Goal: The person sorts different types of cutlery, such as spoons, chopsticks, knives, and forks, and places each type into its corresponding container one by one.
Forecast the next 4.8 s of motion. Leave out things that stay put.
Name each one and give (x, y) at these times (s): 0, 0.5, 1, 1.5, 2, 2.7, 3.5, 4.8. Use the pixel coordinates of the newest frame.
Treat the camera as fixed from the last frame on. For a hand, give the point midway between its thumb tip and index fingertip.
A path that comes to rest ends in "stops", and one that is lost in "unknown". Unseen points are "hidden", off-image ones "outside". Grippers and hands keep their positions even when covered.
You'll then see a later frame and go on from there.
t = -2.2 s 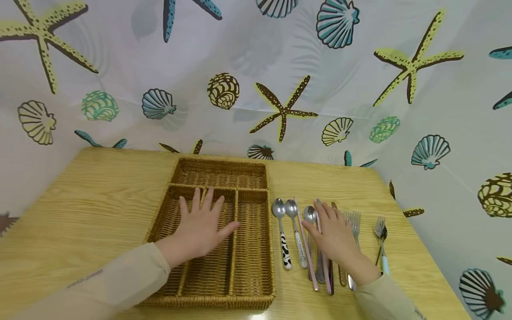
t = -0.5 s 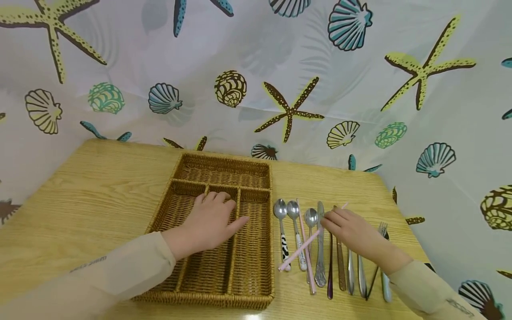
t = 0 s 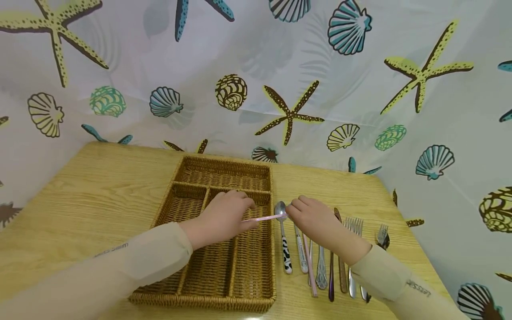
pink chopstick: (276, 217) (261, 201) (239, 177) (228, 176) (232, 179) stops
pink chopstick: (307, 252) (307, 252) (307, 252) (307, 252) (307, 252) (307, 252) (310, 256) (267, 210)
left hand: (257, 214) (252, 201) (218, 176) (210, 175) (217, 180) (220, 168) (222, 183) (256, 212)
right hand: (290, 212) (280, 203) (306, 194) (323, 206) (323, 216) (307, 230) (308, 235) (283, 208)

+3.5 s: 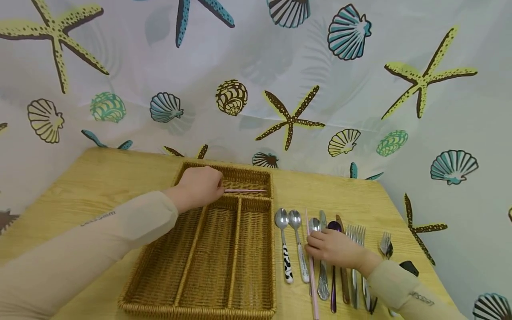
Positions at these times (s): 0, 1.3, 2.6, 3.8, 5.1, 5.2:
pink chopstick: (311, 264) (267, 217) (229, 179) (234, 190) stops
spoon with cow-print handle: (284, 244) (284, 244) (284, 244) (284, 244) (288, 225) (285, 224)
left hand: (222, 189) (256, 218) (213, 181) (225, 182) (239, 202) (242, 204)
right hand: (309, 242) (283, 214) (323, 207) (299, 246) (290, 236) (287, 235)

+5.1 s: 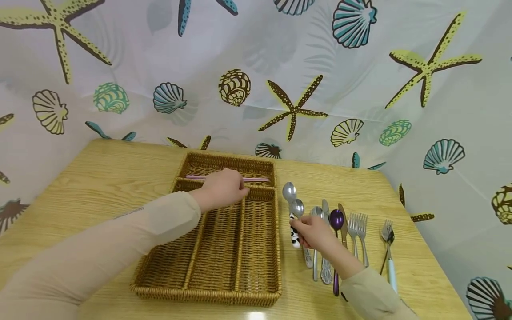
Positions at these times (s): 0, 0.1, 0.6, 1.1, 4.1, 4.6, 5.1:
spoon with cow-print handle: (292, 215) (289, 214) (261, 215) (238, 206) (189, 231) stops
spoon with white handle: (303, 244) (303, 244) (303, 244) (303, 244) (305, 230) (303, 229) (304, 225)
left hand: (243, 192) (247, 194) (263, 203) (241, 198) unknown
right hand: (294, 226) (290, 225) (263, 226) (259, 216) (306, 243) (304, 242) (303, 240)

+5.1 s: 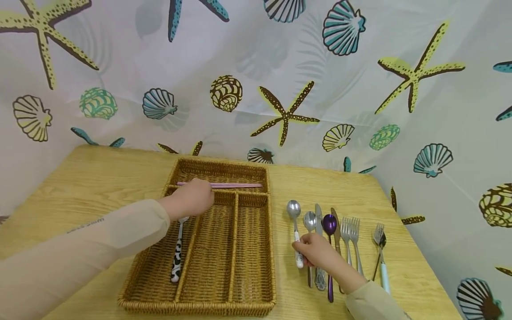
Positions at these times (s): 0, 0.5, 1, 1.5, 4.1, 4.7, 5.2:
spoon with white handle: (297, 234) (291, 228) (263, 223) (248, 224) (171, 243) stops
plain steel spoon: (310, 232) (310, 232) (310, 232) (310, 232) (308, 245) (303, 229) (284, 227)
right hand: (296, 246) (290, 241) (264, 238) (249, 240) (310, 249) (299, 233) (281, 233)

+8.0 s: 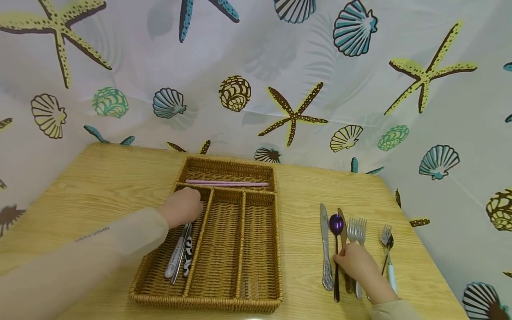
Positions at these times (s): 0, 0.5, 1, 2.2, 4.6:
purple spoon: (337, 254) (336, 249) (328, 237) (261, 230) (181, 251)
left hand: (200, 211) (210, 205) (211, 203) (232, 202) (194, 216)
right hand: (336, 255) (334, 253) (323, 236) (259, 230) (325, 257)

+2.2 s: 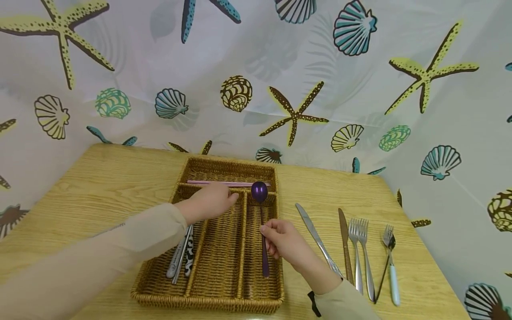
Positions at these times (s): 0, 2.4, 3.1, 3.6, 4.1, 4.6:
purple spoon: (262, 228) (183, 251) stops
silver knife with ornate handle: (318, 242) (320, 244) (322, 245) (325, 241) (311, 234) (289, 230)
left hand: (234, 201) (196, 216) (211, 207) (217, 203) (228, 204) (237, 206)
right hand: (261, 229) (326, 257) (326, 257) (324, 253) (308, 247) (290, 244)

